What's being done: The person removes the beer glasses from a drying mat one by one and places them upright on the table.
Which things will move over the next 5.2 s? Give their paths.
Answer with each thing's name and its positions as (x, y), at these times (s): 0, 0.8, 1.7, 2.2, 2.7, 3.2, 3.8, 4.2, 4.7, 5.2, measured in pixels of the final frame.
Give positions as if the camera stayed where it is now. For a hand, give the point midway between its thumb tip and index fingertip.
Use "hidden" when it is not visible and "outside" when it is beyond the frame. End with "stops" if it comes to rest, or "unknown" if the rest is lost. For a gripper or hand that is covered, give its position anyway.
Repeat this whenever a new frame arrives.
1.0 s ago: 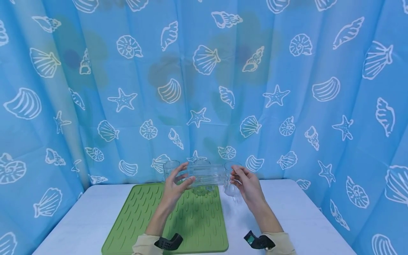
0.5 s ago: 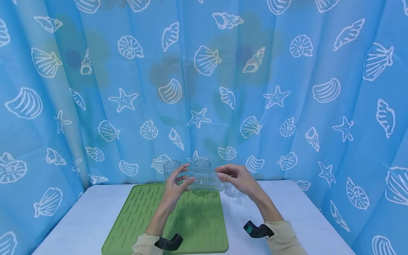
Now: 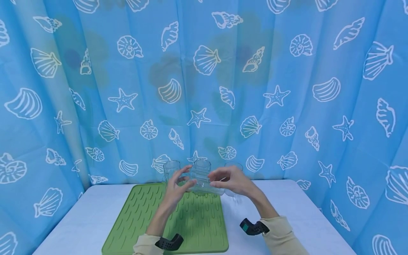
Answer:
clear glass beer mug: (207, 183) (208, 187) (208, 190) (208, 188) (212, 184) (219, 177) (232, 168) (244, 164) (254, 164) (258, 170)
left hand: (198, 171) (201, 175) (202, 176) (201, 174) (199, 173) (199, 178) (179, 185) (167, 200) (159, 213) (159, 216)
right hand: (213, 179) (212, 190) (212, 193) (215, 194) (221, 190) (229, 184) (241, 178) (249, 174) (256, 172) (259, 175)

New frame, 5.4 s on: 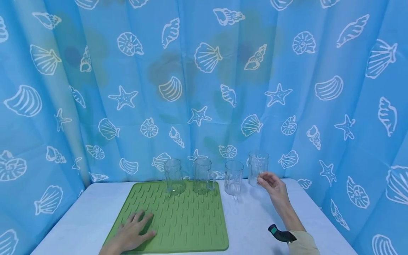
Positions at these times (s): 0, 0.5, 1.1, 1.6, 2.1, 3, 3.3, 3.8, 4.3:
clear glass beer mug: (258, 169) (255, 171) (252, 176) stops
right hand: (259, 173) (257, 175) (255, 178) (256, 180) (257, 181) (265, 170) (256, 166) (236, 166) (219, 172)

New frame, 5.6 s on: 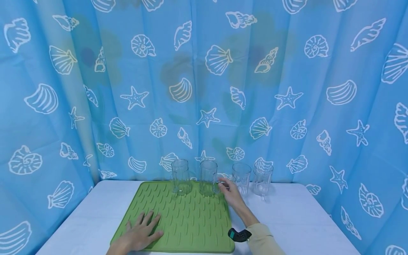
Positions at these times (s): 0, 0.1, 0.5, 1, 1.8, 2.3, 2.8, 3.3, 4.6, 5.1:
clear glass beer mug: (208, 178) (208, 178) (209, 178) (208, 180) (211, 180) (214, 178) (216, 174) stops
right hand: (221, 179) (220, 179) (217, 180) (213, 183) (215, 183) (219, 184) (221, 183) (223, 180) (234, 176) (233, 177)

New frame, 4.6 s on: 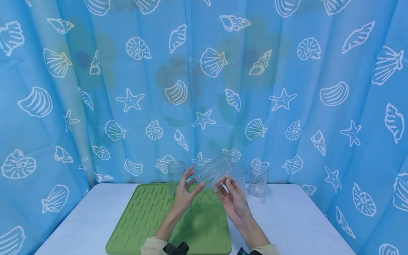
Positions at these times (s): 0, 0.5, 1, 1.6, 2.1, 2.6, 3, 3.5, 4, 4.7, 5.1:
clear glass beer mug: (214, 171) (213, 173) (213, 172) (212, 173) (212, 177) (212, 179) (211, 182) (211, 184) (211, 187) (215, 187) (222, 190)
right hand: (229, 177) (228, 178) (227, 177) (233, 175) (226, 178) (216, 183) (213, 188) (214, 191) (215, 193) (225, 192) (233, 195)

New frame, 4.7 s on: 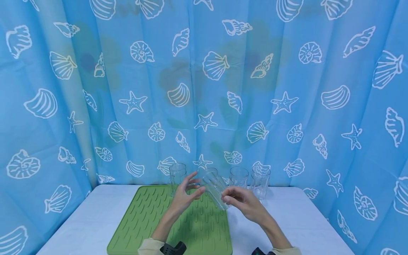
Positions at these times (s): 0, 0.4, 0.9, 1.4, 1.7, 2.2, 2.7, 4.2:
clear glass beer mug: (217, 189) (224, 192) (233, 196) (238, 200) (239, 203) (242, 205) (244, 206) (245, 207)
left hand: (204, 177) (204, 180) (201, 185) (184, 193) (170, 198) (166, 216) (165, 223) unknown
right hand: (227, 194) (234, 197) (242, 204) (247, 208) (248, 210) (249, 212) (251, 214) (256, 206)

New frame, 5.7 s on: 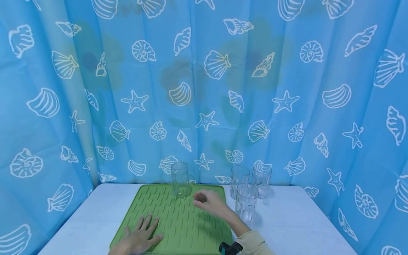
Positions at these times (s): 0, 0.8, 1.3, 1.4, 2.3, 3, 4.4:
right hand: (196, 197) (186, 189) (182, 187) (182, 186) (176, 183) (177, 187) (188, 183)

